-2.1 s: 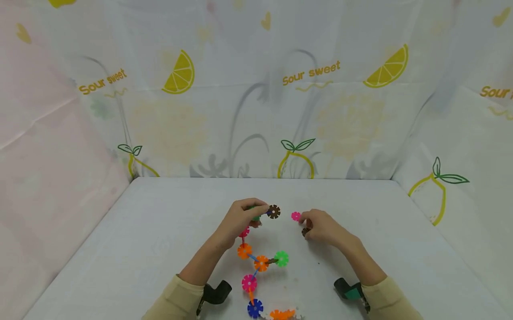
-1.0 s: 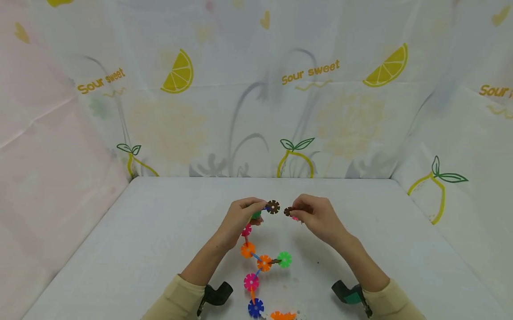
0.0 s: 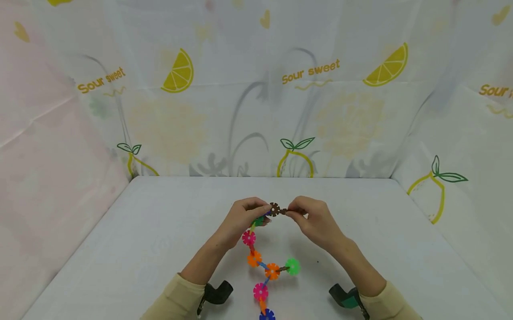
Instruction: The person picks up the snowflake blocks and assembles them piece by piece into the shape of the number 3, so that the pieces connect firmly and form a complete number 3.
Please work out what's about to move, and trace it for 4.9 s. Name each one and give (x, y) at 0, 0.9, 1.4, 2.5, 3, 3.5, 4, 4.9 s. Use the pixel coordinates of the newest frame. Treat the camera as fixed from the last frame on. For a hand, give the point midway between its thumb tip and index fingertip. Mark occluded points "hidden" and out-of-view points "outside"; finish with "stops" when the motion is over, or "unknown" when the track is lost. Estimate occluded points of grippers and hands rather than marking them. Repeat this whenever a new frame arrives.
right hand: (282, 216) (283, 218) (284, 219) (281, 212) (276, 209) (282, 205) (290, 210) (294, 221)

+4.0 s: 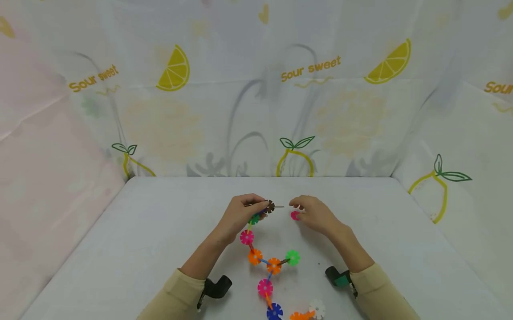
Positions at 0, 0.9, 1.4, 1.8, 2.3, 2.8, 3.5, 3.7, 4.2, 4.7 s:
pink snowflake block: (295, 215) (298, 219) (292, 217) (289, 208) (287, 205) (284, 206) stops
right hand: (290, 211) (295, 222) (289, 218) (285, 210) (282, 206) (279, 206) stops

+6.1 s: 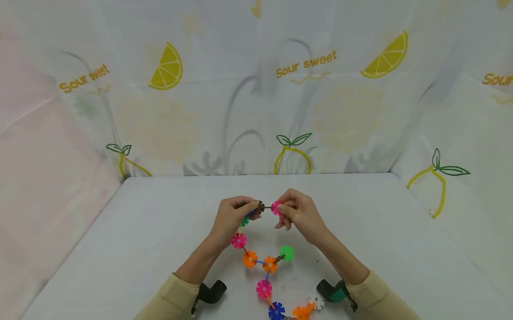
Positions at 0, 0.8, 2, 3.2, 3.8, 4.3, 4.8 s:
multicolored snowflake block chain: (270, 264) (268, 260) (259, 255) (272, 229) (274, 223) (278, 225) (280, 228)
brown snowflake block: (268, 207) (265, 201) (256, 194) hidden (244, 198) (251, 199) (255, 204)
pink snowflake block: (277, 208) (275, 201) (265, 193) hidden (242, 207) (248, 207) (251, 212)
left hand: (255, 204) (251, 199) (242, 194) (237, 189) (243, 186) (252, 188) (256, 194)
right hand: (272, 207) (275, 199) (254, 256) (265, 227) (274, 215) (278, 218) (284, 221)

